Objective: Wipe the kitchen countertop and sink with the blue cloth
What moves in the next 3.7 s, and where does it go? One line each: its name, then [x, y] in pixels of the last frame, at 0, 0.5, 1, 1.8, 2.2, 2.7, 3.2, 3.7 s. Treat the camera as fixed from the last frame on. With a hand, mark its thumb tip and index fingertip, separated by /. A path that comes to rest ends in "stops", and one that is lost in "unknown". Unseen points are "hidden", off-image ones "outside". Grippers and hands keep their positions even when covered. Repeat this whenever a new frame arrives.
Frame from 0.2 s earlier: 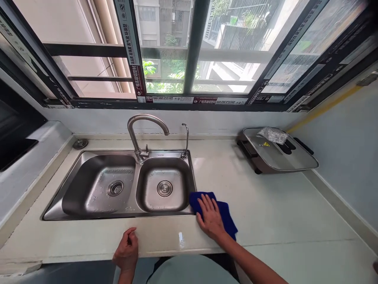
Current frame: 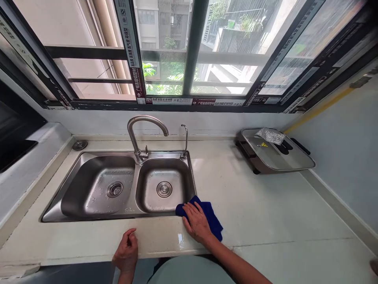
blue cleaning cloth: [201, 217] [218, 225] [207, 194] [206, 169] [218, 199] [225, 229] [164, 228] [140, 233]
left hand: [129, 234]/[132, 230] [130, 235]/[133, 232] [131, 237]/[134, 234] [129, 238]/[133, 234] [130, 234]/[132, 230] [131, 237]/[135, 233] [121, 245]/[127, 240] [139, 229]/[135, 221]
right hand: [185, 218]/[182, 207] [210, 234]/[201, 221] [200, 204]/[192, 195] [195, 170]/[195, 162] [207, 203]/[203, 191] [213, 238]/[205, 223] [154, 246]/[144, 229] [178, 223]/[168, 216]

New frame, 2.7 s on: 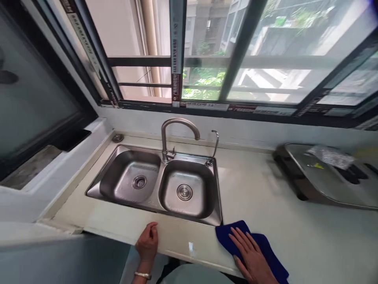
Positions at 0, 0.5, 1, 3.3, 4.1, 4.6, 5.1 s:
blue cleaning cloth: [251, 250] [183, 229] [160, 227] [109, 214] [143, 206] [155, 191] [159, 171]
left hand: [151, 228]/[154, 225] [144, 232]/[148, 230] [159, 223]/[156, 214] [120, 206]/[113, 199] [157, 202]/[148, 192] [161, 184]/[155, 176] [167, 165]/[157, 160]
right hand: [234, 256]/[227, 237] [171, 244]/[164, 224] [198, 228]/[189, 219] [246, 254]/[243, 241] [244, 251]/[241, 237] [243, 251]/[240, 239] [245, 255]/[243, 240]

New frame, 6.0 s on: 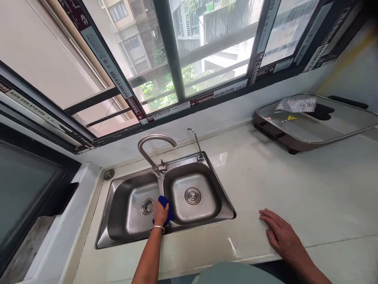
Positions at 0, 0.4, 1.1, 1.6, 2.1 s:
blue cleaning cloth: [164, 209] [161, 223] [241, 226] [227, 209] [180, 167]
left hand: [166, 204]/[160, 201] [166, 217]/[159, 211] [252, 239]/[254, 220] [228, 219]/[230, 205] [181, 166]/[172, 162]
right hand: [270, 230]/[260, 219] [269, 229]/[259, 218] [275, 225]/[266, 213] [276, 226]/[270, 215] [275, 225]/[270, 214]

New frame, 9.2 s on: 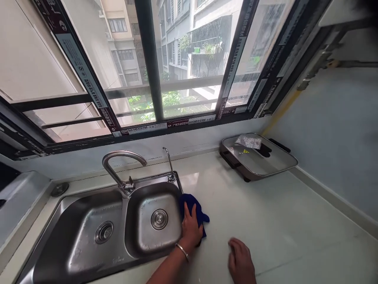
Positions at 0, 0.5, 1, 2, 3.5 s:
blue cleaning cloth: [193, 215] [202, 248] [222, 220] [242, 246] [221, 195]
left hand: [199, 226]/[195, 206] [206, 275]/[209, 242] [231, 242]/[233, 218] [204, 235]/[205, 216] [200, 198]/[196, 189]
right hand: [234, 254]/[229, 244] [249, 266]/[241, 255] outside [230, 235]/[232, 218] [207, 192]/[207, 180]

